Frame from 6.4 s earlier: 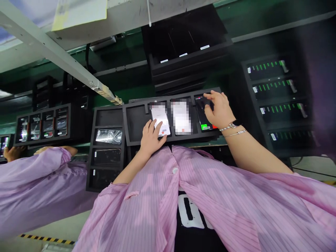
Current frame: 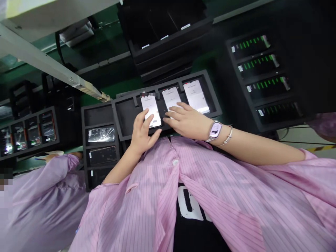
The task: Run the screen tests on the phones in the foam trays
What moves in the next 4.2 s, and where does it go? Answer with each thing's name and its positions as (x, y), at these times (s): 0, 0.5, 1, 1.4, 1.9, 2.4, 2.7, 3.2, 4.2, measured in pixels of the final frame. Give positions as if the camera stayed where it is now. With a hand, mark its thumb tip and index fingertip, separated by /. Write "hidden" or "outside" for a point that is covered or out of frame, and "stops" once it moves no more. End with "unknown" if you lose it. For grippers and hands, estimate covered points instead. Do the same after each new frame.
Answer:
left hand: (162, 131)/(157, 117) (158, 133)/(156, 125) (158, 134)/(150, 122) (157, 134)/(150, 124) (157, 134)/(150, 122) (156, 122)/(147, 108) (157, 119)/(148, 106) (157, 141)/(152, 144) (156, 124)/(147, 110)
right hand: (174, 124)/(165, 120) (178, 131)/(179, 117) (193, 126)/(200, 110) (177, 131)/(179, 114) (186, 130)/(190, 114) (179, 118)/(181, 103) (176, 113)/(178, 100) (194, 126)/(199, 128) (176, 118)/(177, 105)

